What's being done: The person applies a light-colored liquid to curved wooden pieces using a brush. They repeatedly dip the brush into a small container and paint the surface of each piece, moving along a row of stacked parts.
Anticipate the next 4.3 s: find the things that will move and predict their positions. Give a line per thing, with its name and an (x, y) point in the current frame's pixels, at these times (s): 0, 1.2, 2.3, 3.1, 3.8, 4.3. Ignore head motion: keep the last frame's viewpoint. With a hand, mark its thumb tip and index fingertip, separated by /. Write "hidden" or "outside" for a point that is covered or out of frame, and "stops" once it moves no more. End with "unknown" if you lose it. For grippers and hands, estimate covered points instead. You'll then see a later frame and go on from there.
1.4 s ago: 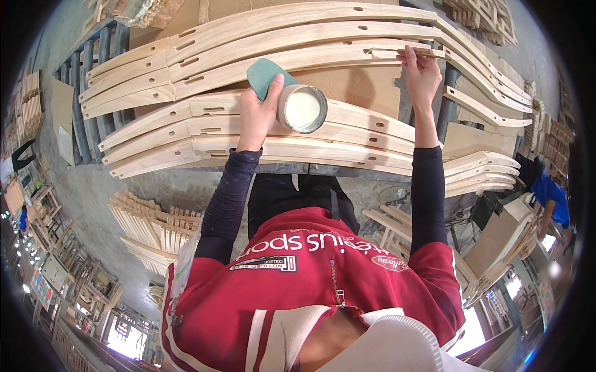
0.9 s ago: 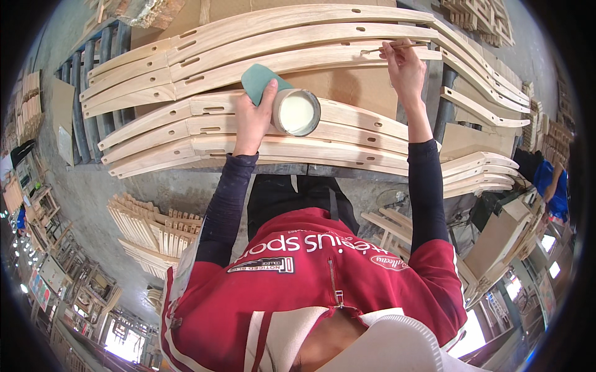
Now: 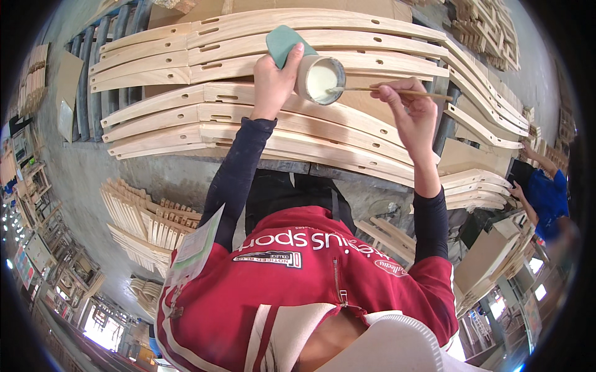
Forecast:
small round glue cup: (320, 79) (316, 90) (299, 102) (292, 93) (306, 71) (309, 75)
thin wooden brush: (389, 91) (414, 44) (407, 40) (413, 42) (367, 79) (366, 71)
teal sanding pad: (285, 44) (280, 56) (262, 71) (255, 64) (264, 38) (269, 41)
left hand: (301, 46)/(298, 58) (295, 57)/(294, 69) (277, 71)/(278, 81) (271, 63)/(271, 73) (279, 39)/(282, 50) (284, 43)/(286, 55)
right hand: (384, 89)/(386, 87) (418, 40)/(417, 43) (403, 36)/(407, 40) (413, 41)/(412, 41) (365, 76)/(361, 75) (376, 64)/(369, 65)

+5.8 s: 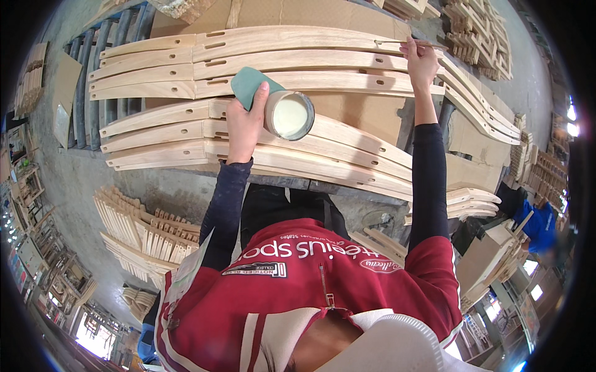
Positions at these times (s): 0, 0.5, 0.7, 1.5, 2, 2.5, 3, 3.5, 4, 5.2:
small round glue cup: (290, 115) (286, 117) (285, 120) (297, 165) (242, 166) (184, 185) (195, 175) (200, 172) (188, 172) (213, 134)
thin wooden brush: (410, 44) (408, 39) (406, 38) (409, 119) (295, 199) (212, 218) (219, 199) (226, 194) (256, 169) (252, 159)
teal sanding pad: (250, 85) (246, 88) (244, 91) (260, 151) (201, 137) (154, 152) (164, 146) (171, 145) (160, 149) (187, 113)
left hand: (264, 83)/(267, 95) (260, 86)/(265, 99) (259, 89)/(263, 102) (272, 150)/(278, 147) (212, 145)/(223, 145) (160, 164)/(172, 161) (171, 155)/(182, 153) (178, 154)/(187, 152) (165, 155)/(176, 155) (194, 117)/(202, 114)
right hand: (409, 38)/(409, 42) (404, 33)/(407, 37) (402, 34)/(405, 37) (429, 119)/(419, 114) (295, 198)/(295, 193) (203, 215)/(209, 212) (227, 204)/(230, 197) (235, 196)/(236, 192) (254, 166)/(261, 166) (251, 157)/(254, 158)

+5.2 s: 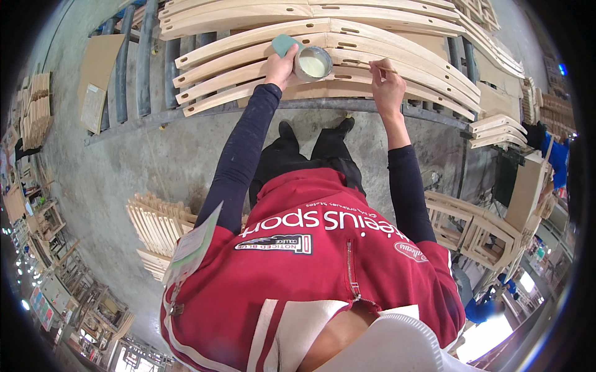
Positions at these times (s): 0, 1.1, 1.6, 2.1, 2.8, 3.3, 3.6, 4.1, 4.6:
thin wooden brush: (371, 66) (378, 70) (354, 68) (351, 71) (372, 45) (367, 43) (365, 41) (368, 43) (379, 46)
right hand: (371, 64)/(373, 65) (376, 67)/(374, 67) (350, 64)/(350, 67) (358, 65)/(352, 70) (368, 41)/(373, 45) (365, 39)/(370, 44) (361, 37)/(366, 41) (365, 39)/(370, 42) (379, 45)/(379, 44)

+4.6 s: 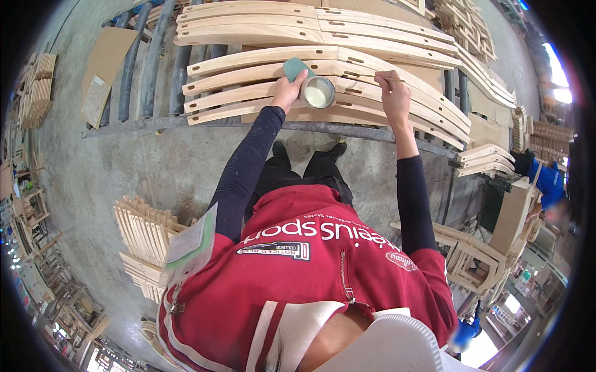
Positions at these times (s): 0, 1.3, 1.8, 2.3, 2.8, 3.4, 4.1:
small round glue cup: (318, 92) (314, 99) stops
thin wooden brush: (380, 77) (350, 107) (387, 78) (381, 74) (379, 66) (370, 63) (370, 61)
right hand: (379, 77)/(380, 75) (356, 102)/(351, 104) (396, 75)/(390, 77) (390, 68)/(388, 72) (381, 62)/(381, 65) (370, 60)/(372, 62) (371, 60)/(372, 60)

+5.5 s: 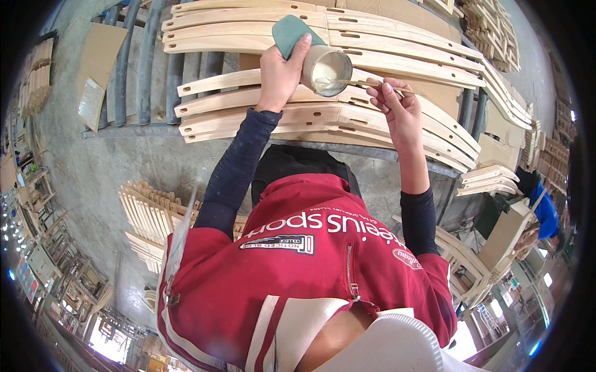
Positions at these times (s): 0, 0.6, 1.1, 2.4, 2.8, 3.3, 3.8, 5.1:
small round glue cup: (327, 71) (323, 72) (308, 85) (297, 87) (297, 82) (304, 58) (313, 57) (302, 83)
thin wooden brush: (368, 85) (385, 67) (386, 51) (367, 47) (370, 44) (384, 63) (372, 63) (389, 36)
teal sanding pad: (292, 33) (289, 39) (273, 55) (259, 60) (259, 55) (266, 30) (274, 26) (265, 57)
left hand: (308, 38)/(310, 48) (304, 42)/(304, 52) (287, 56)/(292, 65) (272, 59)/(277, 68) (272, 55)/(277, 64) (281, 31)/(285, 40) (290, 27)/(294, 37) (278, 57)/(285, 64)
right hand: (389, 83)/(383, 81) (407, 66)/(398, 65) (390, 46)/(391, 49) (367, 42)/(370, 45) (369, 42)/(371, 44) (393, 57)/(386, 58) (380, 56)/(375, 60) (394, 31)/(393, 36)

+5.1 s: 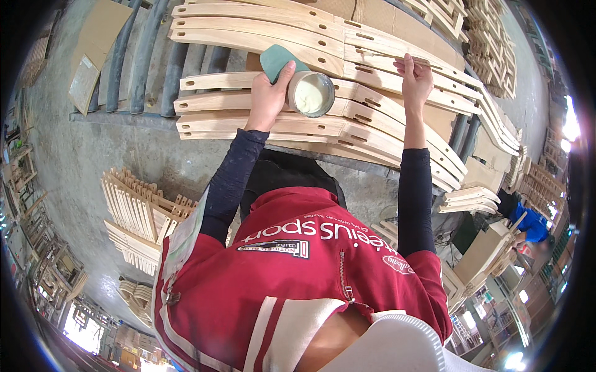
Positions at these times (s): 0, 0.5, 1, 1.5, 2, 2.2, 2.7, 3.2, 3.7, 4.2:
small round glue cup: (311, 94) (307, 94) (297, 95) (297, 93) (295, 84) (301, 71) (321, 67) (319, 67) (303, 84) (297, 86)
thin wooden brush: (400, 59) (398, 54) (385, 47) (390, 50) (399, 56) (402, 70) (379, 85) (369, 74) (398, 42) (394, 36)
teal sanding pad: (277, 61) (272, 62) (260, 65) (260, 62) (258, 55) (264, 40) (284, 27) (283, 31) (267, 51) (261, 55)
left hand: (292, 64)/(296, 71) (286, 65)/(290, 71) (275, 66)/(280, 75) (276, 63)/(281, 72) (274, 54)/(278, 63) (281, 42)/(280, 51) (302, 32)/(302, 41) (299, 35)/(299, 46) (281, 53)/(284, 62) (276, 56)/(278, 64)
right hand: (407, 55)/(404, 58) (397, 49)/(397, 53) (386, 44)/(387, 47) (388, 46)/(391, 49) (405, 54)/(406, 52) (413, 70)/(409, 69) (386, 81)/(381, 79) (387, 73)/(383, 72) (402, 39)/(403, 43) (394, 32)/(397, 36)

